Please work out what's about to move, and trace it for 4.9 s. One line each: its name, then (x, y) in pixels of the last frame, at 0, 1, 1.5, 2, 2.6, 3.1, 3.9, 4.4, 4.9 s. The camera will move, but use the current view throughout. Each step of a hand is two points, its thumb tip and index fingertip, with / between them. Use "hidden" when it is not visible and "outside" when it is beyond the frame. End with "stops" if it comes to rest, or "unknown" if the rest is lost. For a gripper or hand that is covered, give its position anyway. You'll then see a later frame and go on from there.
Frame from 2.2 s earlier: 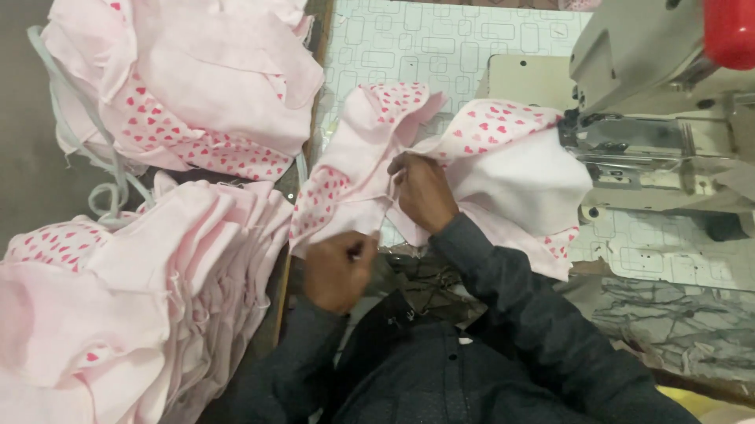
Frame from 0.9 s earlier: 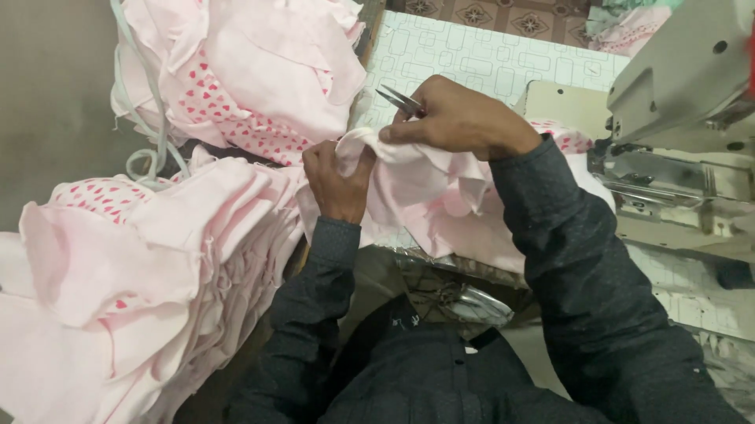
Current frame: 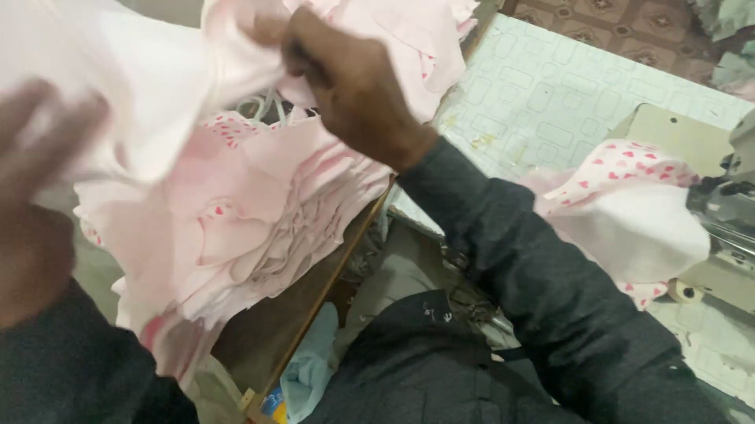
pink heart-print garment: (136, 82) (232, 167) (209, 187) (419, 135) stops
pink heart-print garment: (625, 218) (625, 218) (625, 218) (625, 218) (617, 225) (666, 252) (651, 224) (649, 212) (652, 190)
red-handled thread snips: (295, 55) (316, 228) (318, 237) (517, 325) (737, 333) (735, 289) (704, 297) (715, 301) (730, 303)
left hand: (90, 149)/(88, 118) (278, 159)/(222, 144) (120, 202)/(111, 200) (288, 240)/(328, 220) (538, 245)/(547, 235) (462, 309)/(458, 312) (466, 255)/(470, 264) (482, 229)/(496, 239) (518, 208)/(529, 212)
right hand: (295, 55)/(299, 65) (342, 207)/(287, 199) (347, 214)/(297, 207) (507, 330)/(494, 309) (724, 316)/(723, 302) (715, 263)/(686, 279) (648, 277)/(658, 274) (656, 278)/(663, 267) (684, 272)/(687, 264)

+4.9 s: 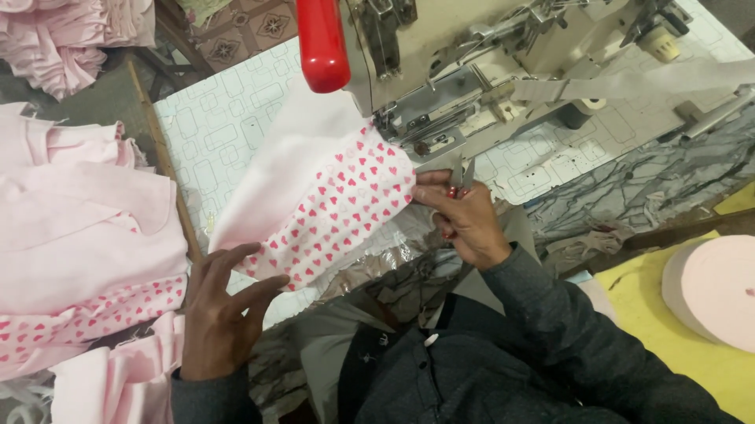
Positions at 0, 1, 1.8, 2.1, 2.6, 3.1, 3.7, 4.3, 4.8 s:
pink heart-print garment: (319, 194) (341, 193) (330, 178) (333, 183) (333, 206) (334, 206) (326, 216) (334, 204) (338, 205)
red-handled thread snips: (460, 183) (457, 168) (459, 185) (357, 285) (361, 231) (376, 228) (363, 260) (353, 263) (351, 268)
left hand: (279, 282)/(287, 280) (423, 260)/(425, 257) (244, 278)/(239, 257) (296, 247)/(295, 220) (284, 274)/(258, 248) (317, 282)/(307, 278) (296, 284)/(300, 273) (329, 270)/(329, 260) (337, 278)/(336, 269)
right hand: (421, 192)/(418, 183) (410, 177)/(433, 178) (425, 174)/(441, 178) (366, 294)/(334, 258) (351, 235)/(355, 229) (366, 237)/(373, 229) (356, 282)/(344, 253) (351, 281)/(345, 257) (350, 286)/(345, 265)

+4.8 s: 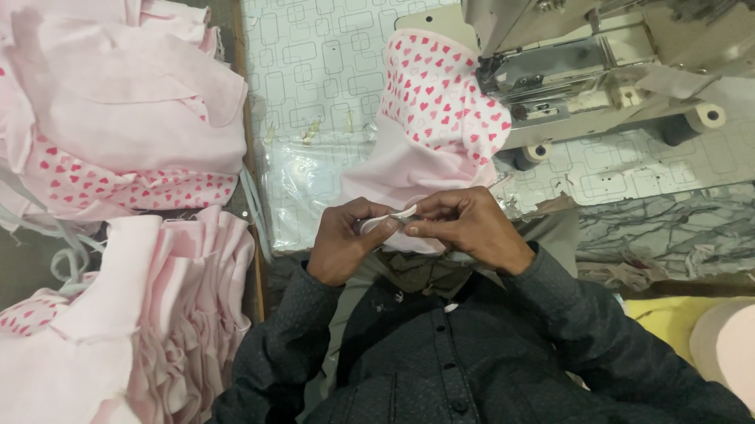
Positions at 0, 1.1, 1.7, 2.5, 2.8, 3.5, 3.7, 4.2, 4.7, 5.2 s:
pink heart-print garment: (427, 147) (441, 177) (442, 179) (446, 152) (449, 136) (478, 152) (468, 139) (440, 86) (453, 97) (462, 93)
red-handled thread snips: (415, 217) (505, 177) (509, 184) (543, 138) (523, 172) (591, 172) (587, 160) (542, 152) (512, 172) (562, 144)
left hand: (397, 222)/(397, 214) (455, 146)/(465, 122) (480, 135)/(495, 107) (452, 46)/(445, 50) (406, 110)/(421, 118) (477, 174)/(453, 138) (485, 124)/(447, 76) (362, 58)/(314, 11) (477, 146)/(498, 109) (468, 138)/(468, 98)
right hand: (410, 234)/(408, 212) (473, 174)/(493, 167) (477, 183)/(468, 182) (503, 138)/(498, 138) (474, 164)/(514, 159) (541, 172)/(538, 179) (534, 157)/(530, 158) (503, 142)/(500, 147) (471, 161)/(470, 167) (510, 131)/(521, 133)

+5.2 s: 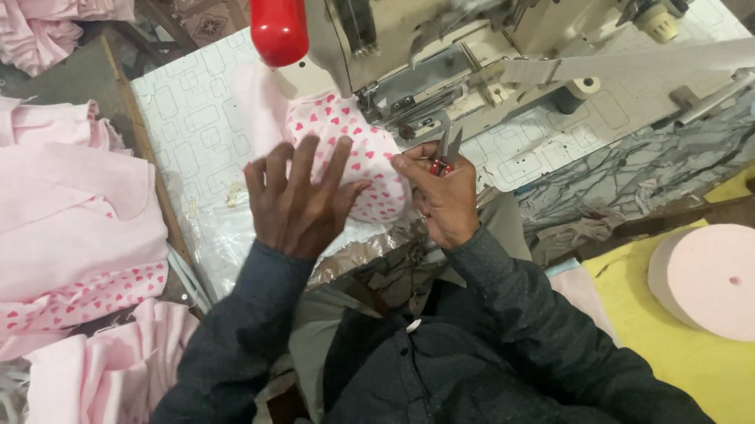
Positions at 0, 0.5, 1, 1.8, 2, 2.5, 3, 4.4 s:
pink heart-print garment: (324, 141) (313, 126) (264, 126) (278, 90) stops
pink heart-print garment: hidden hidden (11, 242) (124, 318) (306, 354) (311, 252) (310, 206) (317, 189)
red-handled thread snips: (445, 155) (402, 185) (379, 253) (370, 256) (407, 265) (429, 199) (431, 175) (393, 219)
left hand: (356, 174)/(342, 138) (323, 141)/(339, 121) (321, 164)/(317, 137) (300, 254)/(291, 249) (359, 302)/(357, 283) (321, 129)/(314, 130) (364, 155)/(363, 139) (360, 164)/(369, 137)
right hand: (393, 156)/(407, 154) (350, 188)/(365, 179) (351, 260)/(352, 241) (312, 298)/(318, 214) (380, 318)/(363, 287) (395, 224)/(395, 224) (395, 176)/(397, 176) (355, 220)/(365, 217)

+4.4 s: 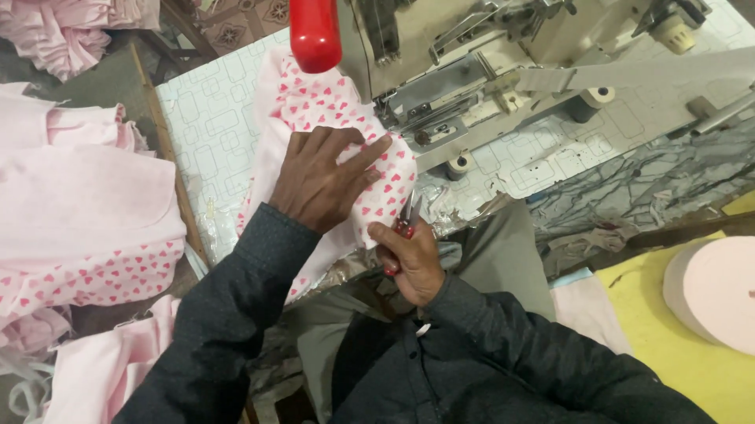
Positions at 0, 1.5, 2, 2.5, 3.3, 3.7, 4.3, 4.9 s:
pink heart-print garment: (301, 88) (301, 88) (301, 88) (265, 93) (177, 233) (179, 273) (156, 287) (158, 287)
pink heart-print garment: (336, 188) (332, 191) (351, 204) (334, 193) stops
red-handled thread snips: (406, 221) (428, 197) (455, 173) (461, 172) (347, 230) (340, 233) (306, 245) (306, 247)
left hand: (375, 167)/(385, 141) (388, 208)/(392, 134) (345, 140)/(328, 114) (257, 125)/(269, 115) (252, 231)/(244, 224) (305, 267)/(317, 261) (299, 275)/(310, 264) (297, 273)/(305, 267)
right hand: (368, 222)/(379, 219) (402, 192)/(407, 189) (414, 171)/(433, 171) (424, 173)/(441, 165) (335, 241)/(319, 209) (348, 227)/(338, 223) (320, 241)/(312, 238) (323, 244)/(314, 242)

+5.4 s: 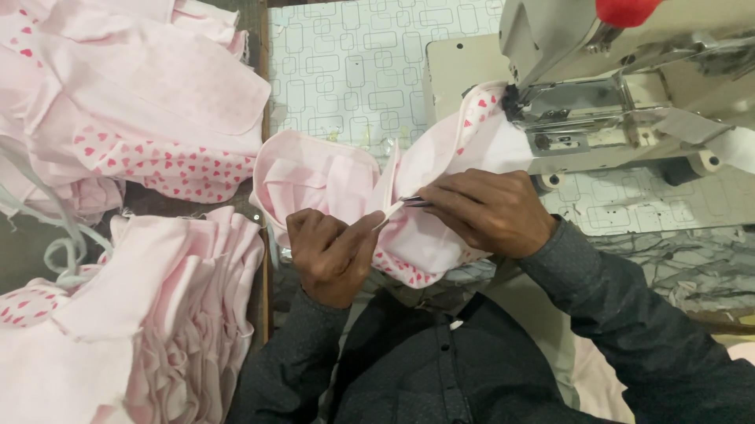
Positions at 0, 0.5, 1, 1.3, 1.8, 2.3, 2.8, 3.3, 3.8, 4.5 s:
pink heart-print garment: (321, 183) (315, 185) (317, 182) (315, 184) (313, 227) (300, 204) (273, 207) (311, 270) outside outside
red-handled thread snips: (416, 201) (412, 198) (398, 203) (389, 207) (309, 180) (291, 160) (270, 135) (325, 112) (205, 235) (58, 385)
left hand: (372, 215)/(380, 213) (372, 218)/(373, 215) (372, 210)/(366, 197) (379, 213)/(372, 200) (361, 274)/(347, 278) (289, 237)/(289, 247) (283, 202)/(201, 203) (231, 313)/(241, 253) outside outside
right hand: (428, 205)/(420, 197) (421, 199)/(412, 193) (397, 219)/(397, 195) (390, 221)/(389, 198) (291, 204)/(308, 185) (259, 222)/(244, 175) (276, 159)/(281, 166) (343, 216)/(299, 179) unknown

